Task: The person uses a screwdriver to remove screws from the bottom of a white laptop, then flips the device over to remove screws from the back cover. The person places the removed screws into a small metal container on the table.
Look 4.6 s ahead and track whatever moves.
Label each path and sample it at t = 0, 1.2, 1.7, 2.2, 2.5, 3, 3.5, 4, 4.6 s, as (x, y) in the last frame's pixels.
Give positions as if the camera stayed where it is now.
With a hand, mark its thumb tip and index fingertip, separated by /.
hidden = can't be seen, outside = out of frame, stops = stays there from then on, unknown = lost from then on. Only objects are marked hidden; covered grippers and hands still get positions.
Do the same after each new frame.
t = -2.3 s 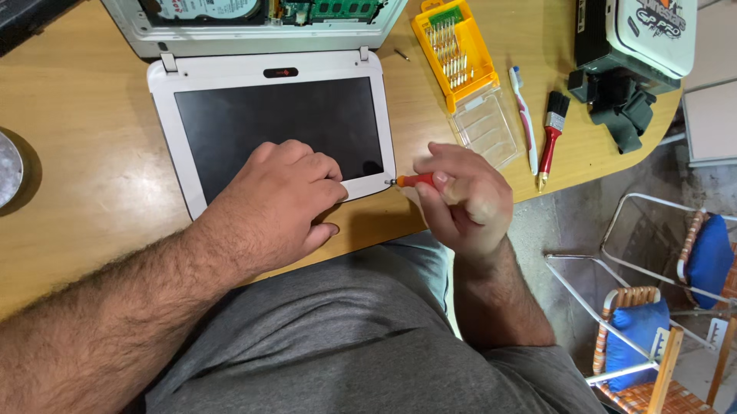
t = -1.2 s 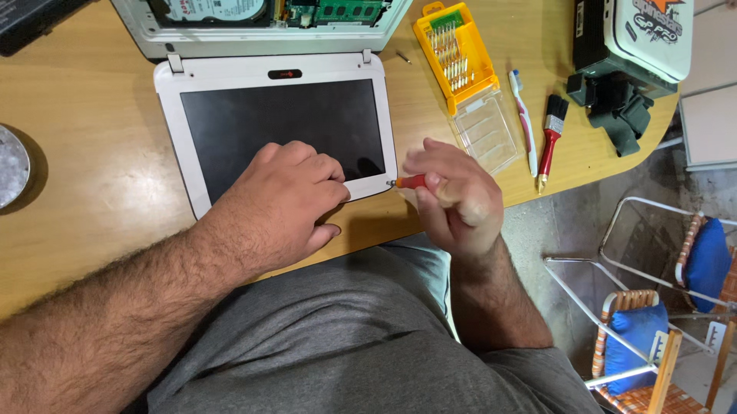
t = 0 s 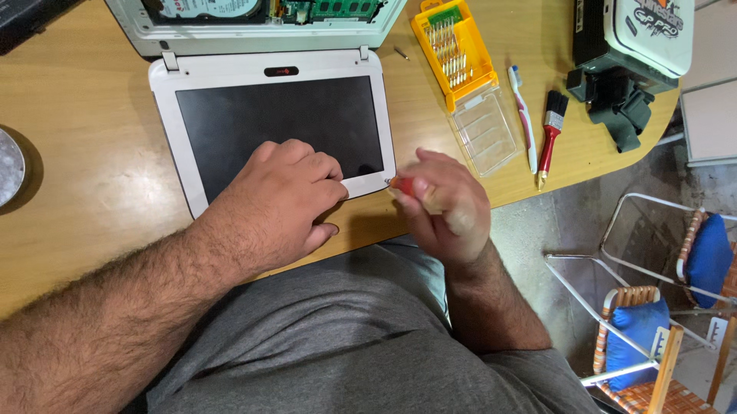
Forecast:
white laptop: (274, 80) (273, 78) (275, 77) (276, 77) (276, 70) (291, 55) (301, 54) (266, 27) (337, 134)
red and orange screwdriver: (407, 186) (411, 185) (414, 182) (415, 186) (435, 195) (423, 202) (422, 203) (433, 224) (459, 213)
left hand: (333, 233)/(332, 202) (332, 234)/(334, 201) (334, 235)/(333, 202) (334, 234)/(334, 203) (335, 234)/(336, 205) (357, 229)/(359, 199) outside outside (194, 197)/(201, 181)
right hand: (398, 191)/(416, 188) (412, 193)/(417, 186) (405, 190)/(422, 183) (409, 193)/(421, 185) (451, 205)/(464, 194) (395, 194)/(404, 190) (394, 212)/(396, 194) (402, 242)/(395, 196) (432, 203)/(431, 197)

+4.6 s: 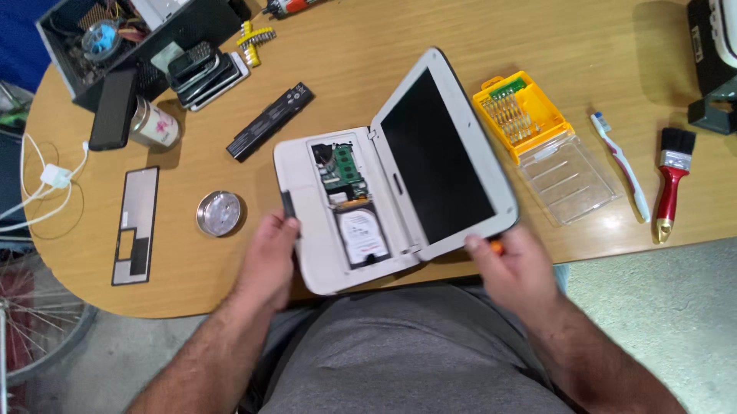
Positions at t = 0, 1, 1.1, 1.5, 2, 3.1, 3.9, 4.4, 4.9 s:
white laptop: (391, 184) (351, 156) (349, 154) (342, 152) stops
red and orange screwdriver: (496, 246) (442, 96) (447, 94) (467, 105) (468, 113) (428, 172) (440, 173) stops
black-edged metal cover plate: (136, 225) (136, 225) (136, 225) (136, 210) (124, 216) (361, 196) (362, 200) stops
left hand: (294, 222)/(301, 214) (322, 279)/(318, 247) (315, 284)/(306, 252) (153, 248)/(108, 237) (126, 257)/(70, 235) (314, 227)/(323, 181) (306, 231)/(312, 201) (317, 225)/(308, 197) (323, 225)/(306, 195)
right hand: (466, 235)/(468, 231) (418, 90)/(414, 84) (427, 86)/(421, 81) (454, 85)/(449, 74) (452, 93)/(447, 90) (415, 183)/(405, 164) (420, 188)/(410, 170) (415, 196)/(413, 173) (420, 201)/(414, 174)

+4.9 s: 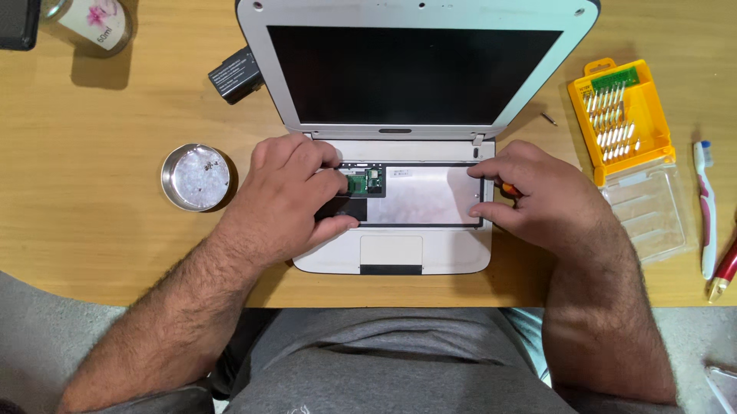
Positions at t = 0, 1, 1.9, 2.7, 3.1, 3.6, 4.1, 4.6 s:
red and orange screwdriver: (507, 189) hidden (549, 141) hidden hidden hidden hidden hidden
black-edged metal cover plate: (396, 194) (393, 193) (401, 194) (379, 193) (379, 193) (379, 192) (382, 193) (386, 191)
left hand: (353, 226)/(339, 187) (341, 230)/(327, 180) (356, 241)/(339, 193) (315, 187)/(308, 216) (329, 193)/(318, 222) (336, 234)/(329, 199) (314, 229)/(317, 182) (321, 225)/(319, 179)
right hand: (475, 211)/(472, 172) (453, 201)/(465, 188) (547, 141)/(538, 124) (463, 280)/(445, 190) (450, 258)/(445, 194) (455, 242)/(449, 192) (474, 219)/(464, 172) (476, 212)/(466, 173)

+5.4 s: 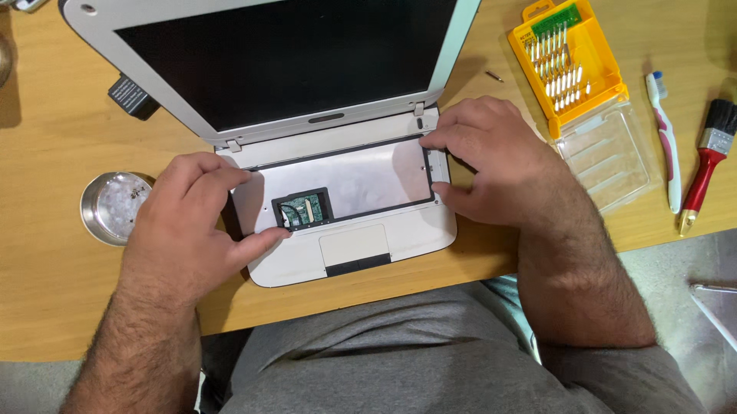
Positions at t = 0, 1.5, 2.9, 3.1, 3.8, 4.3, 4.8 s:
left hand: (282, 238)/(241, 176) (273, 234)/(254, 178) (323, 240)/(313, 199) (332, 232)/(325, 198) (333, 241)/(331, 212) (343, 244)/(322, 207) (342, 235)/(306, 214)
right hand: (437, 192)/(423, 142) (432, 200)/(433, 140) (436, 223)/(439, 147) (434, 225)/(438, 157) (434, 224)/(430, 150) (435, 219)/(430, 162) (422, 225)/(421, 164)

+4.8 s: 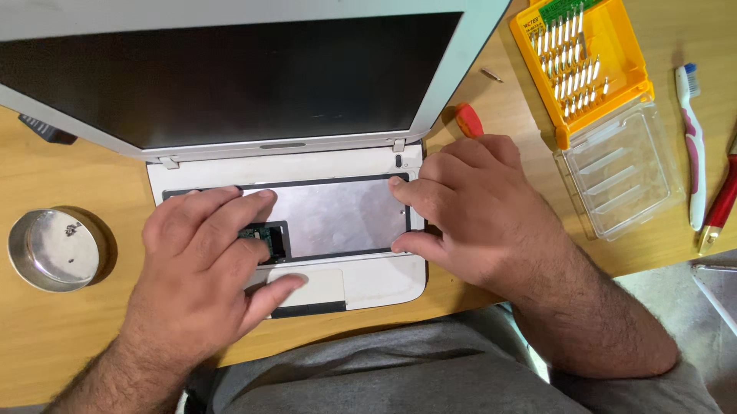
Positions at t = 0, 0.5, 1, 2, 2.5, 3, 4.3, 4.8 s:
left hand: (305, 279)/(260, 258) (281, 269)/(239, 259) (276, 284)/(243, 267) (286, 267)/(264, 260) (281, 260)/(277, 254) (272, 255)/(272, 242) (155, 273)/(161, 217) (132, 284)/(156, 275)
right hand: (403, 254)/(399, 185) (402, 261)/(395, 183) (393, 287)/(411, 195) (417, 235)/(413, 192) (410, 238)/(411, 189) (411, 249)/(413, 200) (401, 257)/(408, 203) (406, 253)/(410, 187)

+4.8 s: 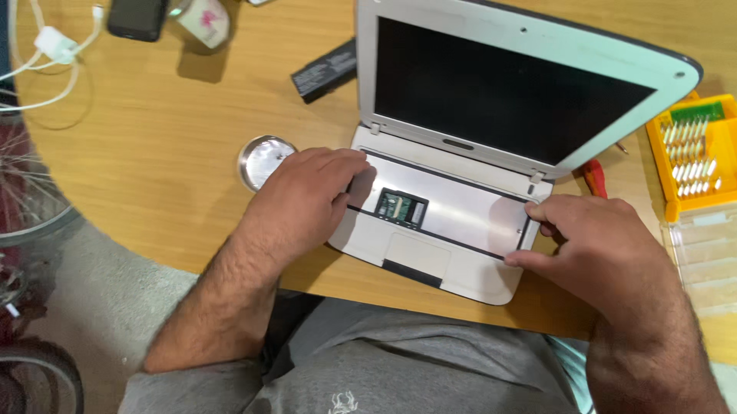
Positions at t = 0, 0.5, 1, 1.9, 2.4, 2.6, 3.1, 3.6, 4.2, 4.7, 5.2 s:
red and orange screwdriver: (595, 182) (595, 182) (595, 182) (602, 203) (618, 232) (613, 234) (600, 228) (639, 263) (652, 368) (607, 329) (600, 338)
left hand: (327, 199)/(351, 196) (242, 167)/(234, 151) (260, 181)/(261, 167) (282, 218)/(269, 152) (275, 188)/(273, 175) (278, 183)/(275, 178) (280, 174)/(275, 171) (385, 248)/(394, 247) (502, 295)/(497, 295) (496, 306)/(496, 305) (494, 314)/(495, 313)
right hand: (512, 264)/(529, 213) (528, 249)/(553, 216) (574, 280)/(600, 261) (582, 248)/(605, 212) (617, 248)/(636, 241) (609, 248)/(633, 242) (612, 247)/(620, 225) (646, 276)/(647, 258) (624, 386)/(613, 345) (580, 342)/(565, 310) (567, 347)/(553, 316)

